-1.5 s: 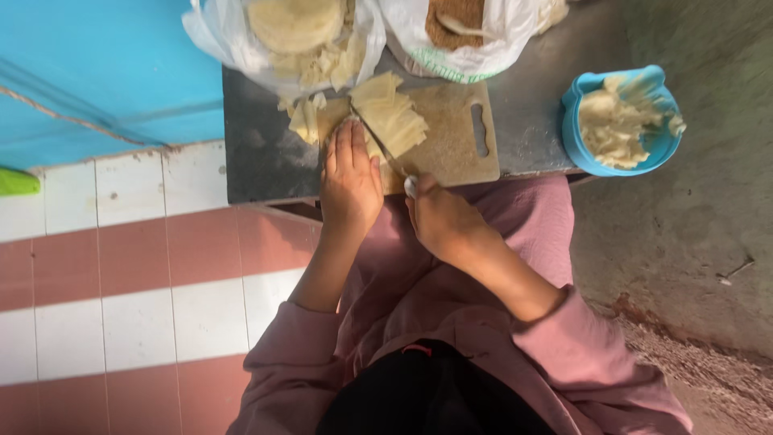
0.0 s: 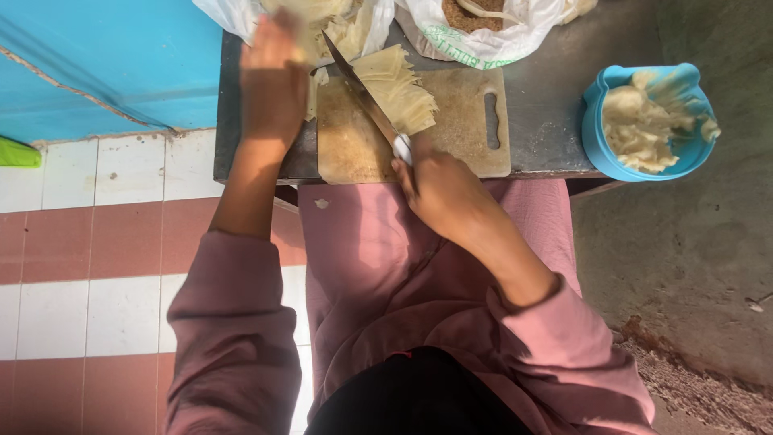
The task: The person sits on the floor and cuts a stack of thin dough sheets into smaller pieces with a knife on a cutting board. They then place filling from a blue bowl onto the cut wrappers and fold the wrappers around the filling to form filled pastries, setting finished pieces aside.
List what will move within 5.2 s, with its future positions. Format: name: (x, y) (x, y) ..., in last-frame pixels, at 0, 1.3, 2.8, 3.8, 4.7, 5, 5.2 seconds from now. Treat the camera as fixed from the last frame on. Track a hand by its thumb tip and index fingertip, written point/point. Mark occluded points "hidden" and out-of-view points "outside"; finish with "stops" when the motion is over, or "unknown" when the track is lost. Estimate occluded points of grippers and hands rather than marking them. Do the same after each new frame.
green-handled knife: (384, 123) (551, 86) stops
thin dough wrapper: (396, 89) (392, 98) (391, 98) (456, 115) (443, 125) stops
small thin dough piece: hidden hidden hidden (389, 107) (403, 108) (406, 104) (410, 93)
left hand: (310, 39)/outside (299, 40)/(299, 31) (354, 122)/(358, 106) (426, 114)/(434, 91) (392, 100)/(386, 84) (398, 102)/(392, 78) (388, 96)/(385, 78)
right hand: (399, 161)/(421, 159) (422, 148)/(397, 114) (445, 122)/(424, 119) (478, 112)/(472, 114) (417, 107)/(416, 103) (406, 106)/(410, 90) (418, 88)/(418, 85)

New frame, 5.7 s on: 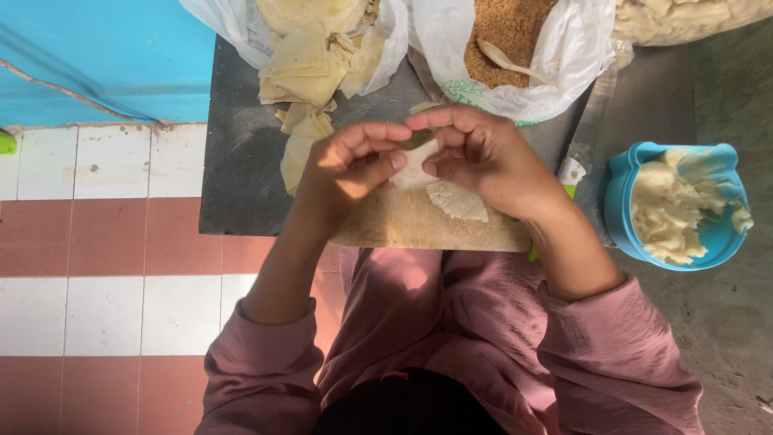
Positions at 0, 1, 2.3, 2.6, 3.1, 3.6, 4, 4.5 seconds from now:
blue bowl of paste: (676, 205) (676, 205) (676, 205) (676, 205) (676, 205) (676, 205) (676, 205) (660, 199)
thin dough wrapper: (459, 201) (459, 201) (440, 189) (453, 179) (453, 179) (453, 179) (453, 179) (457, 197)
small thin dough piece: (414, 166) (414, 198) (375, 171) (393, 169) (429, 208) (462, 225) (450, 210) (441, 199)
left hand: (398, 162)/(402, 135) (399, 182)/(408, 147) (367, 162)/(368, 142) (388, 157)/(390, 137) (426, 202)/(435, 150) (447, 228)/(451, 195) (433, 193)/(434, 174) (418, 193)/(422, 182)
right hand: (428, 171)/(410, 124) (457, 212)/(454, 193) (474, 185)/(459, 168) (399, 162)/(391, 134) (452, 216)/(451, 173) (477, 209)/(482, 199) (474, 202)/(479, 195) (687, 231)/(675, 201)

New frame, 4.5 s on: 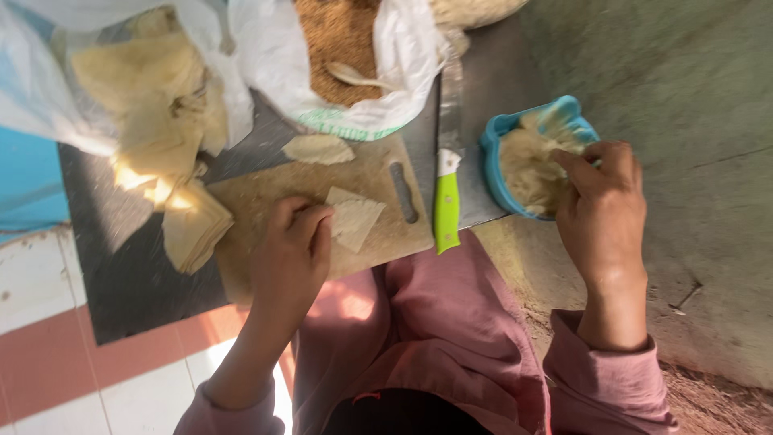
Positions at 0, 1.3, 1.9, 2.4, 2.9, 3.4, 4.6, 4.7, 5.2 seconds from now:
white plastic spoon: (356, 79) (356, 79) (356, 79) (356, 79) (356, 79) (356, 79) (375, 72) (375, 72) (407, 138)
blue bowl of paste: (539, 157) (535, 156) (546, 148) (546, 148) (544, 149) (551, 144) stops
left hand: (328, 221)/(329, 209) (510, 260)/(528, 223) (341, 225)/(327, 212) (353, 213)/(338, 209) (337, 226)/(320, 227) (343, 228)/(333, 223) (347, 229)/(343, 227) (346, 228)/(342, 227) (345, 233)/(338, 233)
right hand: (573, 177)/(553, 154) (535, 178)/(518, 165) (433, 202)/(403, 182) (393, 207)/(355, 177) (527, 213)/(547, 181) (495, 208)/(522, 191) (413, 62)/(406, 66) (413, 59)/(406, 63) (463, 123)/(454, 119)

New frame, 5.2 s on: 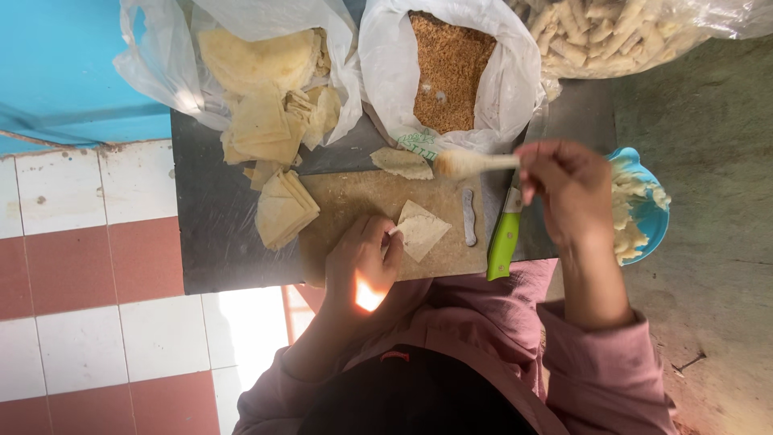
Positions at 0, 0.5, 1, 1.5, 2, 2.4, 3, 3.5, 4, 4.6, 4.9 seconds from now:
white plastic spoon: (476, 162) (441, 230) (443, 220) (451, 88) stops
thin dough wrapper: (422, 230) (417, 230) (421, 230) (419, 229) (419, 230) (416, 228) (414, 228) (416, 220) (414, 220) stops
left hand: (397, 234)/(391, 232) (400, 236)/(395, 231) (404, 234)/(402, 228) (409, 236)/(404, 230) (412, 238)/(411, 230) (415, 235)/(408, 224) (415, 262)/(407, 233) (412, 234)/(408, 226) (407, 234)/(404, 229) (409, 234)/(408, 222) (409, 234)/(401, 224)
right hand: (530, 159)/(523, 153) (488, 239)/(483, 231) (476, 259)/(472, 255) (436, 231)/(447, 219) (450, 226)/(448, 206) (430, 233)/(439, 214) (437, 253)/(425, 234) (426, 240)/(430, 229) (427, 239)/(423, 226) (423, 245)/(419, 226) (418, 235)/(420, 219)

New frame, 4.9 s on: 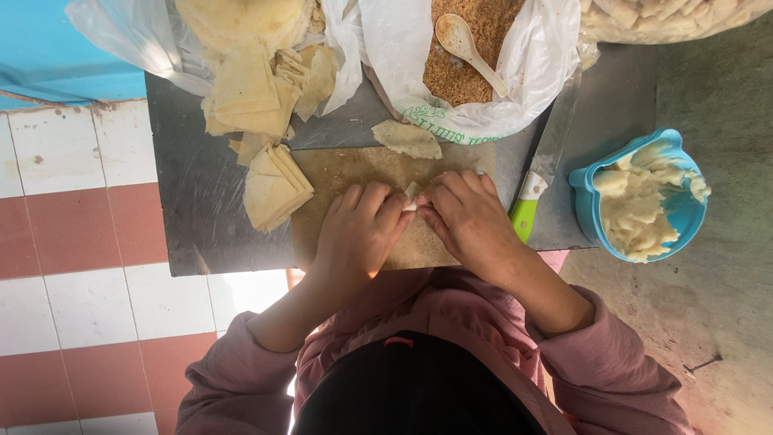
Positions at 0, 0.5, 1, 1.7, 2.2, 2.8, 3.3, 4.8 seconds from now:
thin dough wrapper: (412, 201) (414, 200) (413, 191) (446, 133) hidden hidden hidden hidden
torn dough wrapper: hidden hidden hidden hidden hidden hidden (422, 163) (462, 190)
triangular dough wrapper: hidden hidden hidden hidden hidden hidden (345, 178) (366, 189)
left hand: (412, 215)/(404, 204) (407, 210)/(405, 195) (396, 215)/(397, 170) (348, 153)/(338, 121) (253, 163)/(245, 167) (250, 189)/(241, 171) (329, 159)/(324, 137) (351, 186)/(355, 176)
right hand: (422, 216)/(425, 199) (421, 214)/(424, 197) (424, 210)/(421, 181) (448, 152)/(448, 123) (685, 16)/outside (300, 153)/(304, 145) (434, 156)/(432, 140) (382, 188)/(376, 183)

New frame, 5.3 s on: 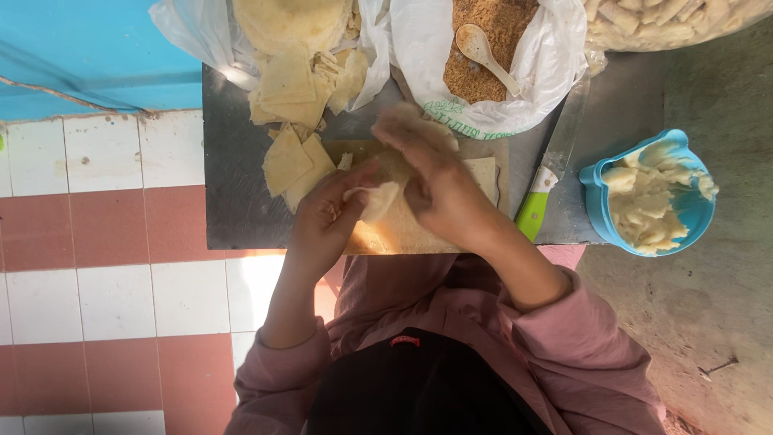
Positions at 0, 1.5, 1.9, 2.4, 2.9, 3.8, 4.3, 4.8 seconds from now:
white plastic spoon: (484, 57) (484, 57) (484, 57) (484, 57) (484, 57) (484, 57) (490, 37) (502, 54)
triangular dough wrapper: (377, 201) (447, 203) (438, 205) (433, 211) stops
left hand: (364, 195)/(374, 165) (427, 196)/(420, 174) (421, 195)/(412, 163) (417, 200)/(399, 164) (415, 209)/(403, 181) (401, 208)/(394, 208) (410, 211)/(403, 212) (408, 214)/(401, 218)
right hand: (420, 175)/(386, 132) (628, 221)/(637, 222) (627, 222)/(643, 218) (511, 226)/(468, 201) (455, 206)/(432, 170) (624, 210)/(632, 193) (524, 57)/(532, 55) unknown

